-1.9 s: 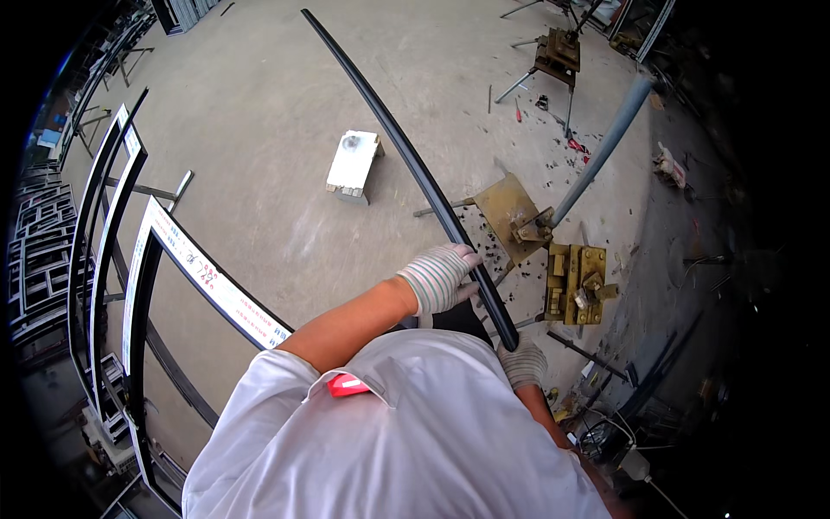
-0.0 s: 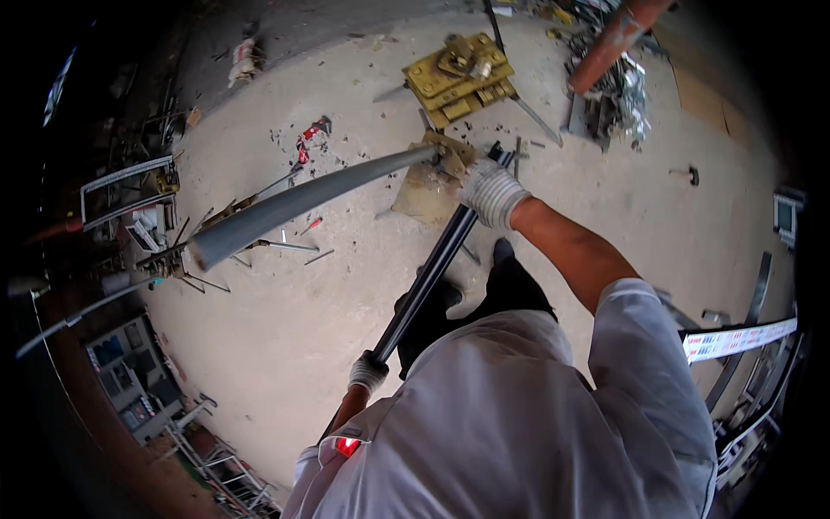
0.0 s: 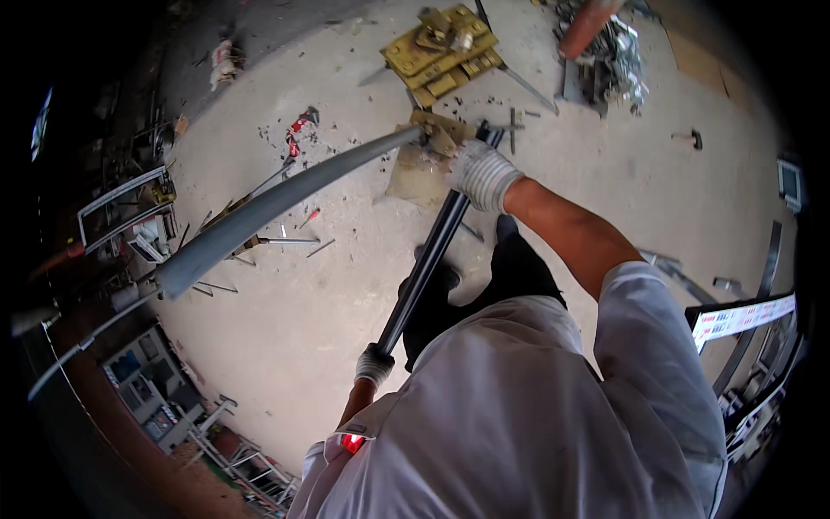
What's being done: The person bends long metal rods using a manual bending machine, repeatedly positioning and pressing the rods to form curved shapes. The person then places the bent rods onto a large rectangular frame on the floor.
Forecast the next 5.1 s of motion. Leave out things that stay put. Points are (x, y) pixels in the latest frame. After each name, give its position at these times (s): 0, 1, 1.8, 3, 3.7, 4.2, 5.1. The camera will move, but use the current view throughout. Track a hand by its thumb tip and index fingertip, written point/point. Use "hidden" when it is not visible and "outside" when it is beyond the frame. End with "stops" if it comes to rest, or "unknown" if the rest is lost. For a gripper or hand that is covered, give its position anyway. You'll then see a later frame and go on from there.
long black metal rod: (425, 266) (380, 250) (392, 254) (382, 245) (395, 253) (399, 250) (407, 246)
long black metal rod: (420, 263) (390, 244) (388, 255) (380, 248) (381, 259) (387, 250) (387, 250)
left hand: (393, 354)/(388, 350) (354, 304)/(349, 300) (369, 293)/(365, 291) (366, 293)/(366, 291) (380, 296)/(365, 286) (389, 290)/(384, 290) (395, 288)/(390, 293)
right hand: (474, 181)/(471, 180) (415, 206)/(420, 206) (424, 210)/(418, 210) (411, 231)/(415, 216) (402, 218)/(406, 219) (407, 207)/(412, 205) (423, 183)/(429, 191)

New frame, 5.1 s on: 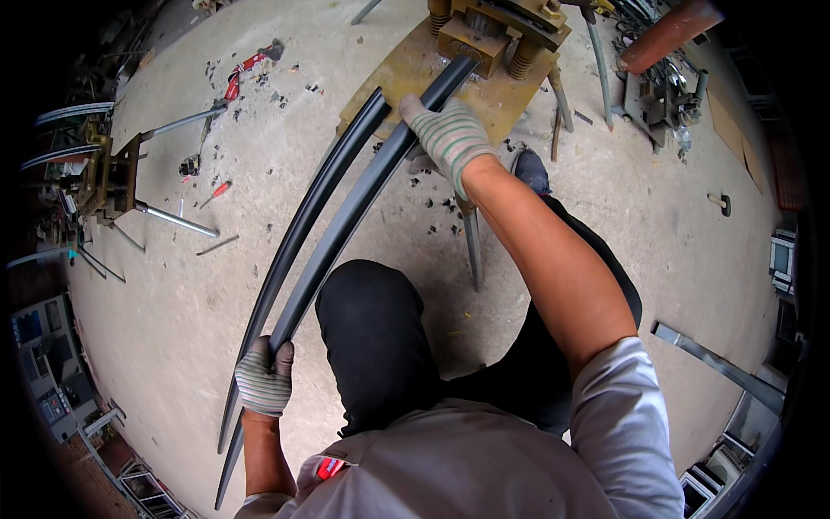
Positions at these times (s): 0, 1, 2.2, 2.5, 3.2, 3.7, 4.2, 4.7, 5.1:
right hand: (408, 99)/(413, 131) (406, 98)/(417, 120) (415, 89)/(424, 116) (415, 90)/(427, 115) (421, 91)/(429, 114) (419, 90)/(426, 113) (420, 88)/(431, 107) (427, 76)/(440, 96) (430, 75)/(436, 96)

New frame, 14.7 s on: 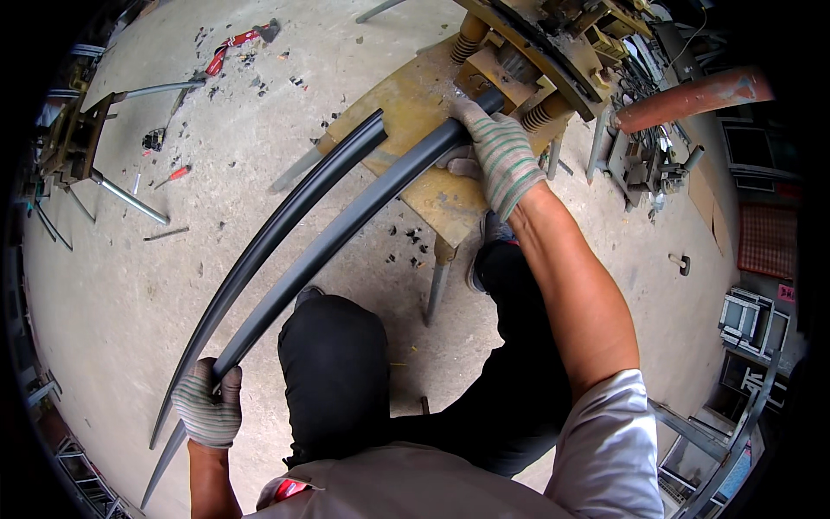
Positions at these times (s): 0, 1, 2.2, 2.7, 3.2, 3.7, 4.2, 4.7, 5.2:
long black metal rod: (311, 262) (325, 267) (366, 261) (375, 260) (379, 263) (364, 247) (362, 241) (356, 225) (350, 226)
left hand: (237, 368)/(225, 374) (262, 372)/(242, 374) (254, 417)/(238, 403) (237, 432)/(231, 406) (239, 430)/(230, 405) (250, 399)/(219, 398) (247, 390)/(222, 397) (244, 373)/(222, 386) (239, 368)/(222, 386)
right hand: (454, 97)/(452, 118) (457, 101)/(458, 120) (489, 111)/(487, 125) (524, 95)/(496, 112) (510, 103)/(493, 115) (484, 101)/(480, 123) (474, 99)/(468, 120) (457, 93)/(454, 132) (455, 98)/(452, 133)

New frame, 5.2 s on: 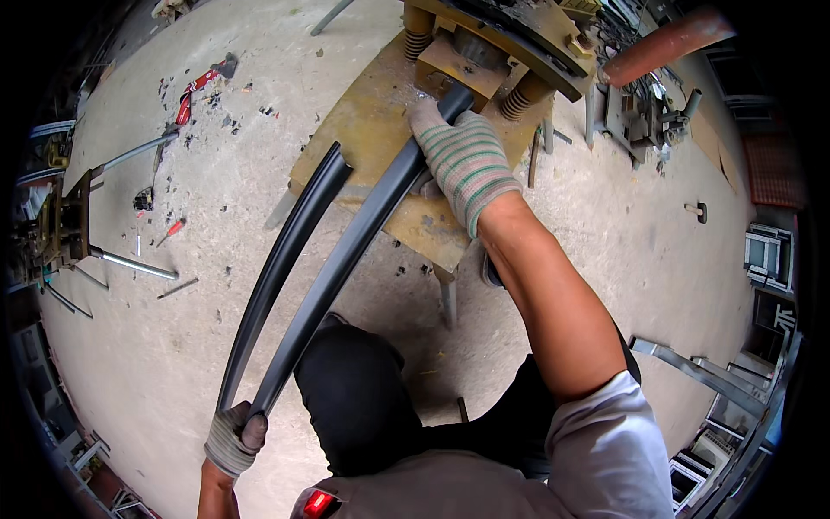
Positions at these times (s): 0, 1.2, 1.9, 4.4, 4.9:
long black metal rod: (337, 269) (342, 268) (351, 281) (300, 350) (300, 357)
left hand: (266, 417)/(255, 434) (281, 407)/(266, 420) (295, 424)/(280, 438) unknown
right hand: (415, 103)/(423, 141) (417, 106)/(423, 142) (422, 105)/(428, 142) (358, 269)/(389, 258) (337, 277)/(365, 264)

